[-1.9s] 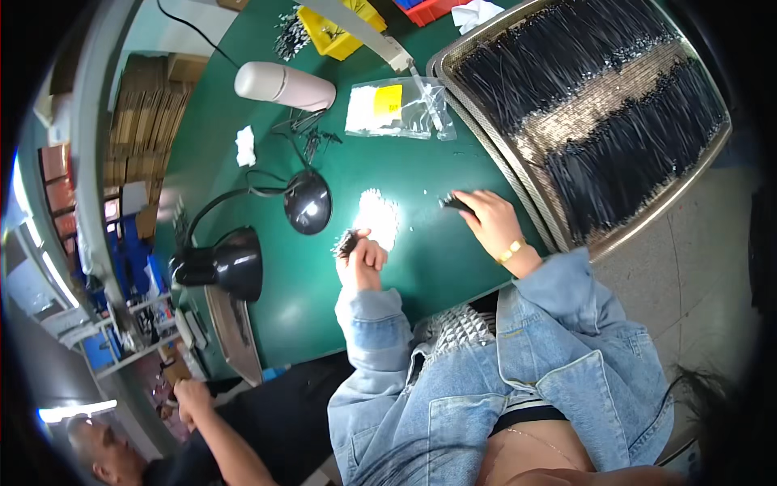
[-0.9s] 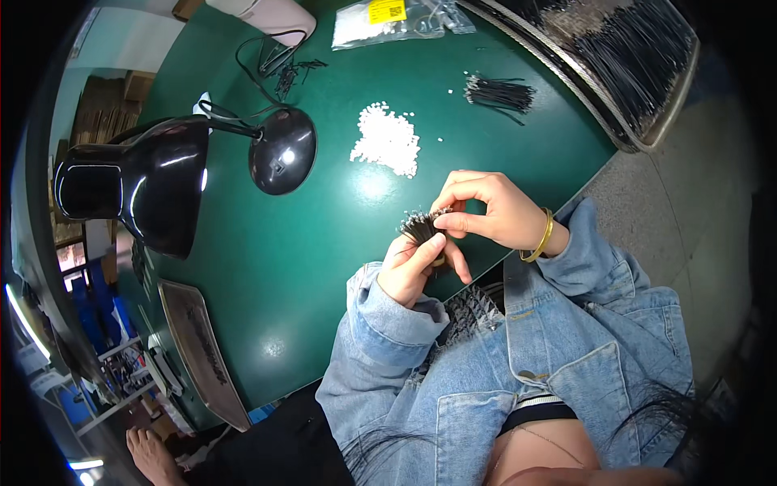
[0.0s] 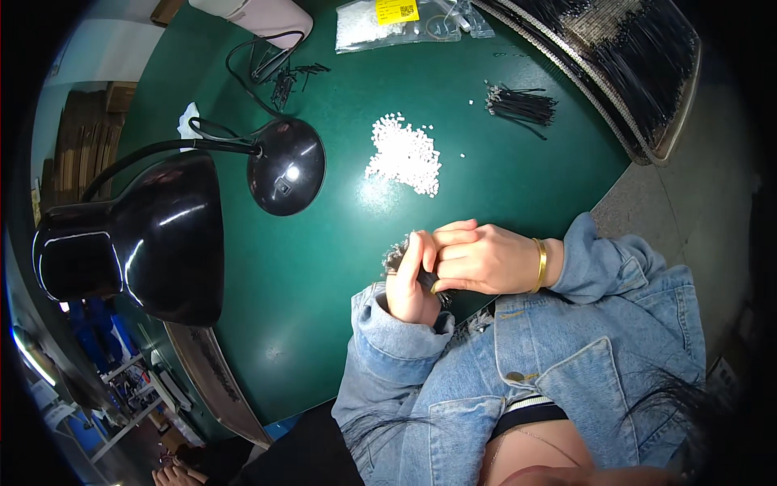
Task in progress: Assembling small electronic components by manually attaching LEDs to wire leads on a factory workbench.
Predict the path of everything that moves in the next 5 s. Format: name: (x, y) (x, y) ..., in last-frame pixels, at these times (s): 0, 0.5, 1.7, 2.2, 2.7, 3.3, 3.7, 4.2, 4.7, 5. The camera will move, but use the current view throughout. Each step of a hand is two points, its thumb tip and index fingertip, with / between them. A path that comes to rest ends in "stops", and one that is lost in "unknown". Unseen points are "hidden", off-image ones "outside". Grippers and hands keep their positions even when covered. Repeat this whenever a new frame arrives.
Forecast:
large bundle of black wires: (409, 266) (349, 281) (395, 264) stops
yellow rubber band: (435, 288) (450, 171) (452, 100) stops
black wire lead: hidden hidden hidden (389, 249) (368, 247) (371, 256) (369, 256) (371, 253) (377, 260) (359, 234)
small white plastic cap: hidden hidden hidden (378, 178) (373, 243) (374, 251) (374, 250) (374, 249) (384, 254) (369, 225)
left hand: (413, 234)/(434, 263) (330, 246)/(362, 271) (403, 258)/(399, 251) (390, 252)/(387, 248) (373, 256)/(369, 248) (383, 259)/(376, 256) (382, 260)/(375, 257) (377, 255)/(375, 256) (389, 258)/(390, 257) (371, 240)/(368, 234)
right hand: (444, 295)/(452, 274) (459, 178)/(479, 176) (379, 180)/(373, 167) (392, 182)/(394, 176) (389, 241)/(382, 239) (389, 243)/(380, 247) (389, 243)/(382, 248) (392, 249)/(382, 244) (402, 257)/(396, 251) (397, 216)/(390, 207)

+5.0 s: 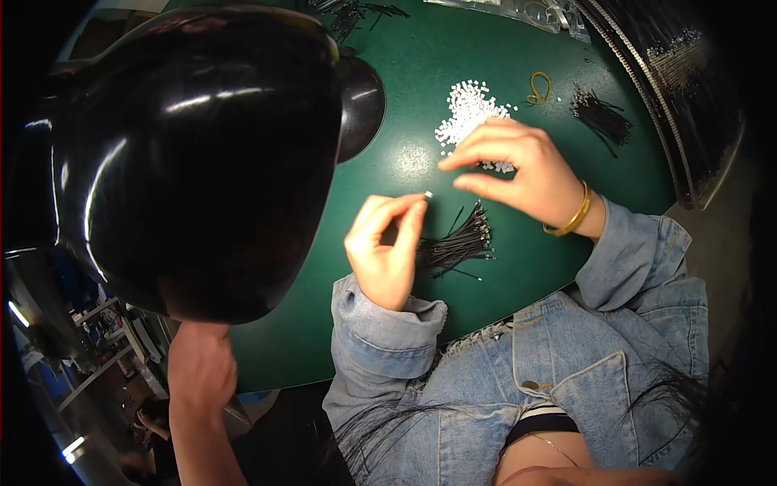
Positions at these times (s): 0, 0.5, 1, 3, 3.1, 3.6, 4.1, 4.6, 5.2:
black wire lead: (416, 202) (385, 193) stops
black wire lead: hidden hidden (454, 231) (445, 236) (445, 236) (446, 234) (453, 237) (396, 191) (382, 206)
small white plastic cap: (429, 194) (406, 173) stops
small white plastic cap: hidden hidden (440, 198) (454, 230) (454, 230) (453, 230) (459, 235) (405, 182) (404, 187)
left hand: (420, 211)/(419, 204) (460, 245)/(460, 231) (441, 242)/(445, 232) (443, 242)/(441, 241) (444, 241)/(442, 241) (444, 242)/(443, 240) (453, 241)/(450, 237) (407, 205)/(403, 197) (446, 233)/(447, 226)
right hand: (463, 191)/(459, 179) (451, 154)/(458, 150) (457, 201)/(445, 196) (462, 231)/(451, 230) (462, 231)/(452, 230) (465, 232)/(456, 224) (468, 231)/(464, 225) (466, 159)/(456, 148) (460, 151)/(458, 144)

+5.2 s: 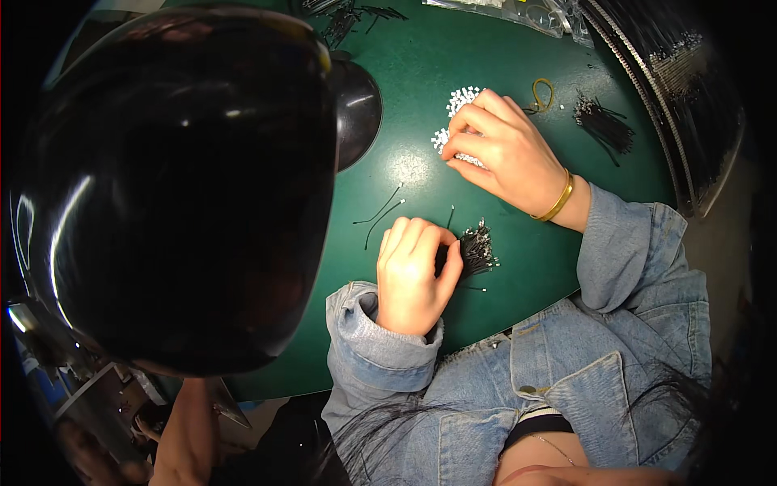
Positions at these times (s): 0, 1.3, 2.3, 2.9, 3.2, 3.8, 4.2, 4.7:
black wire lead: hidden (435, 241) hidden (433, 228) (441, 234) (402, 220) (377, 211) (377, 211)
small white plastic cap: hidden (445, 239) (450, 241) (443, 222) (451, 233) (396, 184) stops
small white plastic cap: hidden hidden hidden hidden hidden hidden (447, 165) (449, 229)
right hand: (460, 162)/(458, 154) (459, 241)/(442, 234) (461, 246)/(456, 236) (461, 226)/(452, 214) (462, 240)/(453, 229) (470, 172)/(464, 162) (461, 162)/(459, 154) (460, 232)/(450, 221)

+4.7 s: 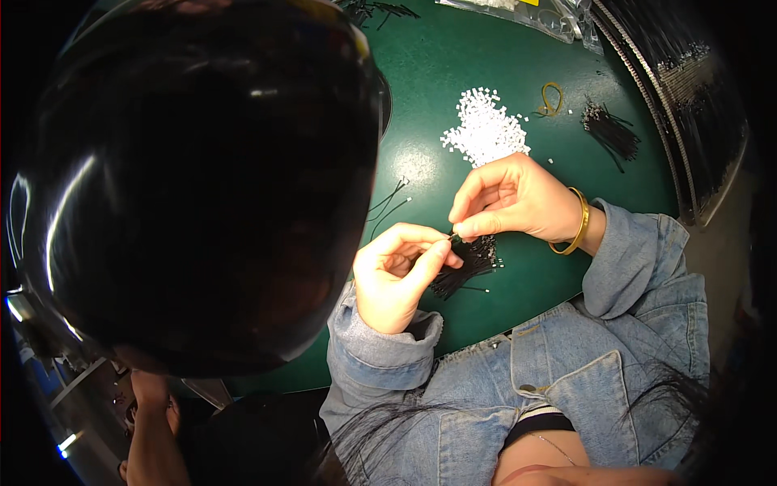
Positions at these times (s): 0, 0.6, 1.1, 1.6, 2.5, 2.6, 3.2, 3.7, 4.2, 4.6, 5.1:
black wire lead: (447, 239) (452, 243) (446, 232) (381, 203) (381, 203) (381, 203) hidden hidden hidden hidden hidden
black wire lead: hidden hidden hidden hidden hidden (458, 226) (452, 231) (455, 237) (453, 238) (455, 244) hidden
small white plastic cap: (455, 230) (457, 240) (452, 231) (402, 200) (402, 200) (402, 200) hidden hidden hidden hidden hidden
small white plastic cap: hidden hidden hidden hidden hidden (453, 145) (460, 224) (462, 236) (456, 235) (459, 245) hidden
left hand: (446, 246)/(445, 240) (449, 250)/(449, 250) (447, 239)/(447, 234) (442, 235)/(440, 228) (450, 232)/(447, 230) (449, 233)/(446, 226) (448, 240)/(452, 226) (449, 242)/(450, 244) (451, 248)/(451, 248) (453, 250)/(455, 246) (431, 227)/(425, 213)
right hand: (467, 233)/(457, 221) (469, 244)/(460, 235) (468, 234)/(459, 222) (471, 163)/(466, 151) (468, 153)/(468, 146) (468, 150)/(467, 144) (470, 230)/(458, 218) (474, 245)/(465, 235) (469, 242)/(462, 234) (471, 246)/(465, 239) (467, 162)/(460, 149)

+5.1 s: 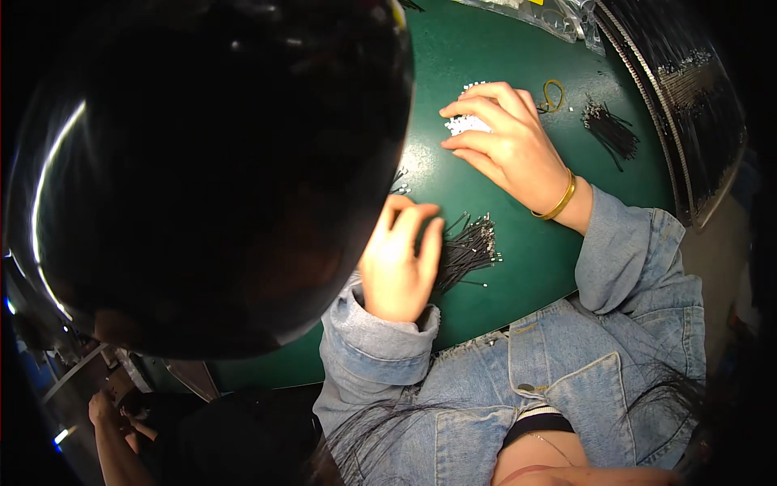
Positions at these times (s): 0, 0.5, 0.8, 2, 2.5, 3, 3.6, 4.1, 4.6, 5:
black wire lead: hidden hidden (449, 209) (452, 229) (451, 230) (452, 230) (454, 237) (454, 234) hidden hidden
left hand: (429, 219)/(425, 205) (449, 224)/(446, 216) (450, 220)/(447, 210) (447, 235)/(447, 236) (447, 238)/(445, 237) (448, 238)/(446, 237) (453, 241)/(455, 236) (452, 242)/(451, 236) (417, 229)/(415, 213) (431, 240)/(429, 234)
right hand: (467, 155)/(461, 141) (475, 141)/(478, 133) (473, 151)/(472, 141) (471, 231)/(458, 227) (471, 235)/(458, 227) (472, 234)/(461, 229) (467, 238)/(462, 231) (472, 231)/(467, 220) (469, 243)/(467, 230) (473, 235)/(470, 223)

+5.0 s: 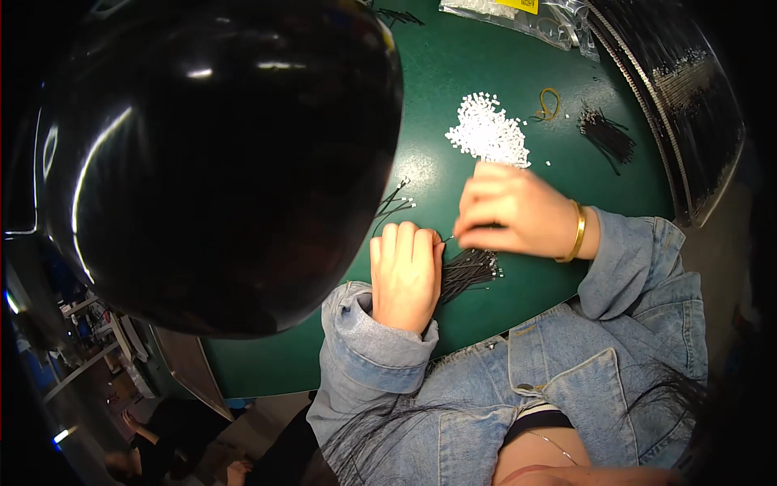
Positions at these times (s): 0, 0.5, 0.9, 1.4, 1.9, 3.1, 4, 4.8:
black wire lead: (446, 239) (429, 228) (442, 232) (447, 244) (445, 240) (391, 223) (391, 223) hidden
small white plastic cap: hidden hidden (449, 222) (450, 240) (449, 237) (422, 215) (422, 215) hidden
small white plastic cap: hidden hidden hidden hidden hidden (462, 145) (455, 231) (455, 244)
left hand: (432, 247)/(430, 240) (427, 230)/(432, 225) (436, 238)/(438, 237) (444, 246)/(441, 250) (444, 247)/(443, 244) (449, 263)/(452, 255) (444, 251)/(443, 244) (449, 252)/(448, 251)
right hand: (472, 240)/(469, 229) (465, 145)/(462, 138) (458, 215)/(447, 211) (458, 241)/(447, 235) (458, 244)/(453, 236) (474, 147)/(475, 142) (463, 233)/(451, 228) (463, 251)/(458, 244)

